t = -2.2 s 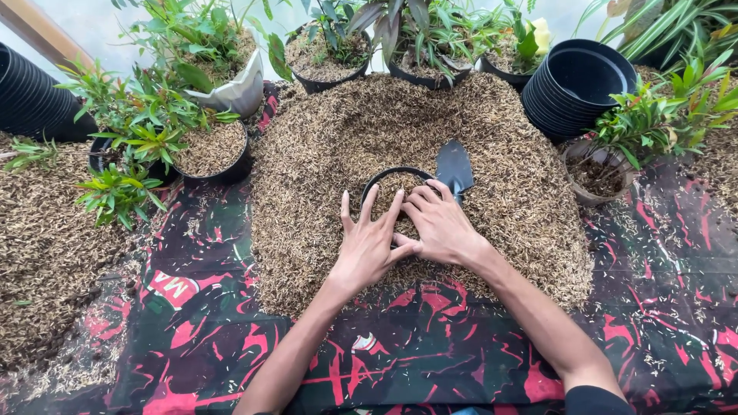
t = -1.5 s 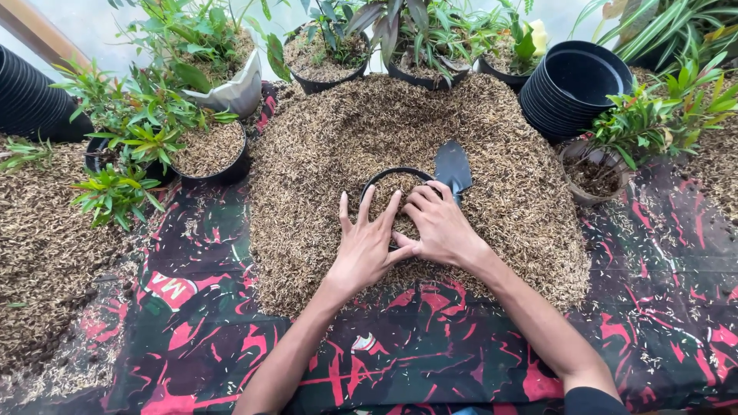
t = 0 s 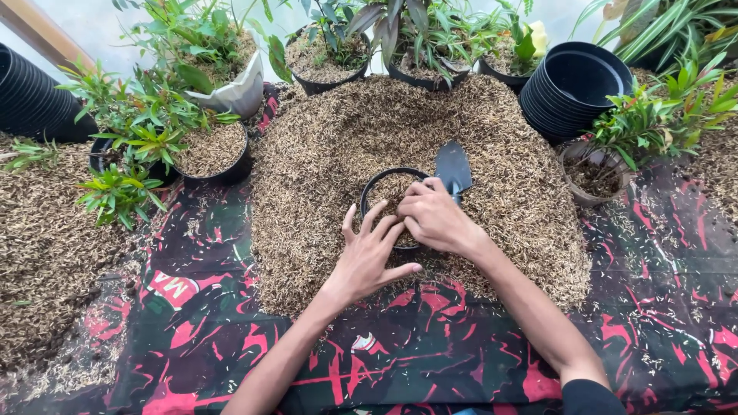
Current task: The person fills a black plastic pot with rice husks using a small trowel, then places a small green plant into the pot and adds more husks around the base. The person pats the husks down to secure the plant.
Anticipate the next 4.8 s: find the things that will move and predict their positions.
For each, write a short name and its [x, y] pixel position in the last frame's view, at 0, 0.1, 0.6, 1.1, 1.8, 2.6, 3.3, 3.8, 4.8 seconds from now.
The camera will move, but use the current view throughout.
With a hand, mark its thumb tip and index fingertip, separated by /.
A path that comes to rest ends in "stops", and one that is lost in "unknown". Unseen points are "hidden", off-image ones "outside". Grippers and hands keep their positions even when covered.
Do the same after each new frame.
small green leafy plant cutting: hidden hidden hidden hidden hidden hidden [654, 121] [610, 106] [454, 103]
left hand: [422, 269]/[405, 225] [424, 270]/[404, 229] [433, 254]/[400, 218] [423, 245]/[417, 223] [423, 260]/[418, 238] [425, 261]/[419, 238] [474, 231]/[481, 211] [514, 155]/[530, 167] [433, 168]/[447, 177]
right hand: [409, 218]/[407, 226] [406, 216]/[402, 220] [414, 223]/[418, 226] [447, 210]/[445, 206] [575, 163]/[590, 156] [592, 160]/[597, 154] [610, 147]/[609, 142] [568, 160]/[557, 150] [448, 169]/[442, 161]

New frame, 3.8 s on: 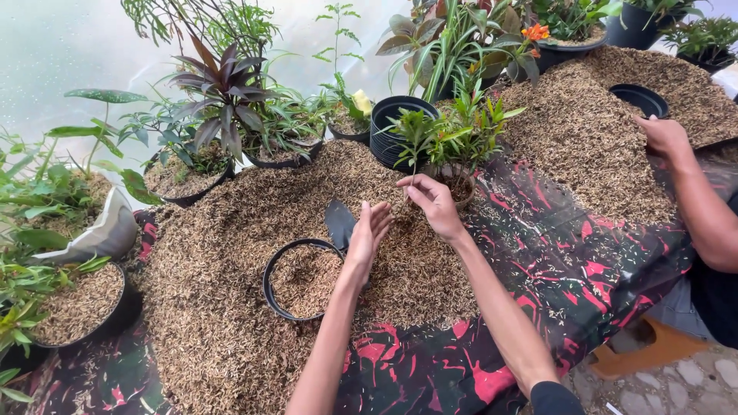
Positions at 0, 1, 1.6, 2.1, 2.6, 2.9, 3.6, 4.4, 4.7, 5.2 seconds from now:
small green leafy plant cutting: [415, 139] [298, 178] [287, 190] [315, 195] [299, 218] [291, 230] [297, 240] [321, 229] [326, 231] [316, 229]
left hand: [363, 200]/[387, 202] [302, 236]/[322, 237] [294, 267]/[296, 253] [291, 259]/[297, 252] [293, 262]/[298, 252] [292, 272]/[297, 261] [294, 278]/[290, 266] [292, 279]/[294, 265] [283, 274]/[292, 262] [283, 276]/[291, 264]
right hand: [409, 187]/[398, 182] [317, 231]/[311, 226] [281, 255]/[284, 245] [285, 247]/[279, 243] [296, 244]/[297, 240] [299, 255]/[306, 255] [308, 256]/[312, 257] [292, 264]/[301, 259] [296, 263]/[301, 256] [292, 272]/[296, 271]

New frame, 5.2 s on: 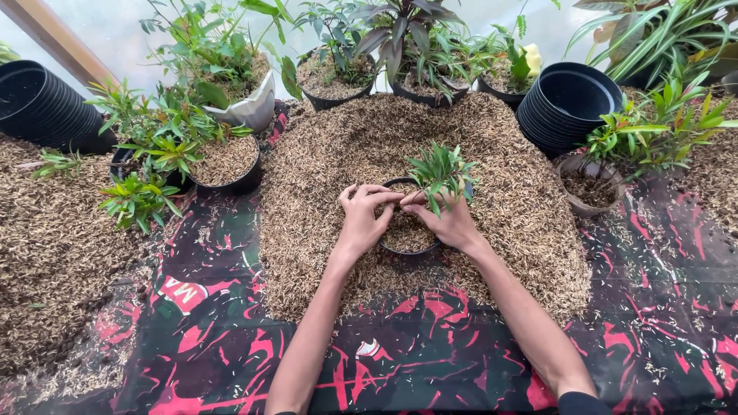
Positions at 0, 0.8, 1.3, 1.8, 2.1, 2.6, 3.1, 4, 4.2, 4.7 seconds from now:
small dark garden trowel: [466, 190] [466, 190] [466, 190] [466, 190] [466, 190] [466, 190] [464, 192] [461, 179] [456, 180] [478, 164]
small green leafy plant cutting: [439, 175] [427, 177] [427, 169] [423, 169] [438, 168] [439, 168] [446, 163] [414, 176] [416, 172] [416, 183]
left hand: [389, 207]/[401, 199] [411, 202]/[412, 194] [410, 205]/[412, 197] [412, 206]/[415, 196] [409, 206]/[414, 198] [406, 203]/[413, 197] stops
right hand: [402, 207]/[404, 207] [405, 201]/[406, 198] [442, 200]/[447, 192] [412, 182]/[425, 198] [425, 190]/[424, 189] [460, 224]/[458, 216] [455, 230]/[455, 217] [463, 224]/[466, 208] [460, 225]/[466, 210] [516, 185]/[514, 174]

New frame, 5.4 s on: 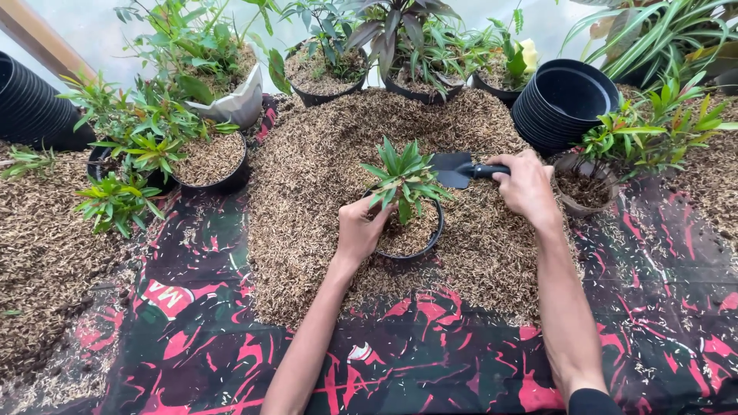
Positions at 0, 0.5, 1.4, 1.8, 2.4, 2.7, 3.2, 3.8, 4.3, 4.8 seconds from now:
small dark garden trowel: [464, 171] [452, 172] [475, 201] [447, 213] [431, 214] [435, 218] [433, 220] [442, 213] [451, 194] [451, 205]
right hand: [495, 179]/[488, 166] [479, 180]/[473, 171] [518, 195]/[503, 191] [494, 202]/[487, 203] [483, 208]/[482, 210] [470, 205]/[472, 184] [477, 197]/[479, 197] [472, 202]/[475, 203] [492, 187]/[493, 187] [483, 196]/[485, 196]

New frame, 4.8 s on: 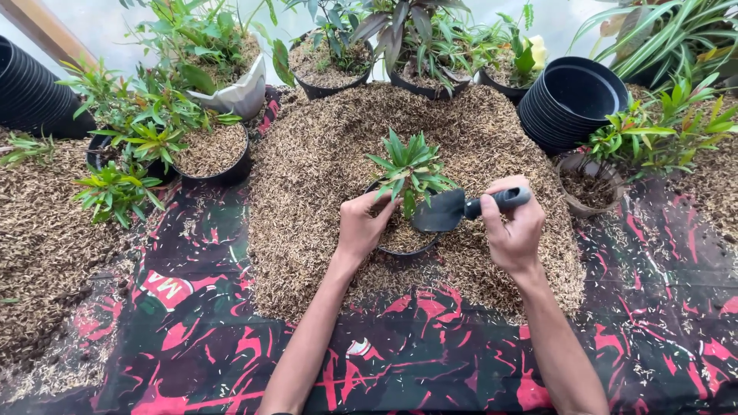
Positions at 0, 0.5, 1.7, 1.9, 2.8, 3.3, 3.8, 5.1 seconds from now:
small dark garden trowel: [464, 209] [461, 217] [449, 155] [446, 159] [451, 160] [482, 206] [476, 191] [496, 230]
small green leafy plant cutting: [409, 171] [406, 173] [401, 174] [408, 177] [415, 186] [414, 180] stops
left hand: [397, 199]/[400, 197] [394, 200]/[397, 198] [397, 201]/[397, 200] [396, 202]/[396, 202] [400, 200]/[391, 201] [398, 205]/[396, 199] [402, 206]/[402, 203] [393, 233]/[392, 237]
right hand: [488, 195]/[490, 195] [486, 199]/[489, 199] [478, 147]/[481, 141] [466, 153]/[471, 148] [484, 155]/[487, 144] [525, 189]/[530, 183] [509, 186]/[513, 182] [437, 230]/[444, 221]

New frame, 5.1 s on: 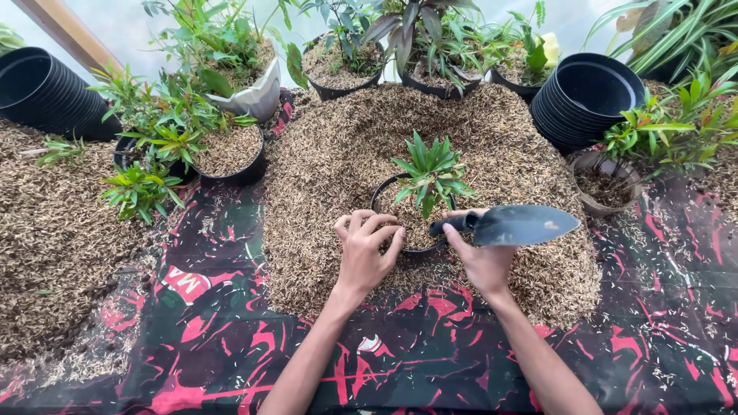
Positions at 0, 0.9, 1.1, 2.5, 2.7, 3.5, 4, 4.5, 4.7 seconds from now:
small dark garden trowel: [505, 226] [516, 194] [502, 173] [487, 243] [481, 247] [495, 238] [503, 234] [501, 213] [507, 213]
left hand: [402, 229]/[401, 233] [401, 209]/[391, 190] [416, 206]/[401, 175] [408, 249]/[406, 244] [406, 244]/[405, 244] [400, 240]/[405, 246] [396, 239]/[405, 245] [399, 214]/[392, 203] [400, 215]/[395, 200]
right hand: [446, 226]/[453, 217] [448, 190]/[456, 191] [443, 180]/[450, 182] [425, 230]/[435, 239] [426, 228]/[437, 240] [442, 216]/[452, 230] [443, 217]/[451, 231] [444, 201]/[447, 217] [446, 205]/[449, 219]

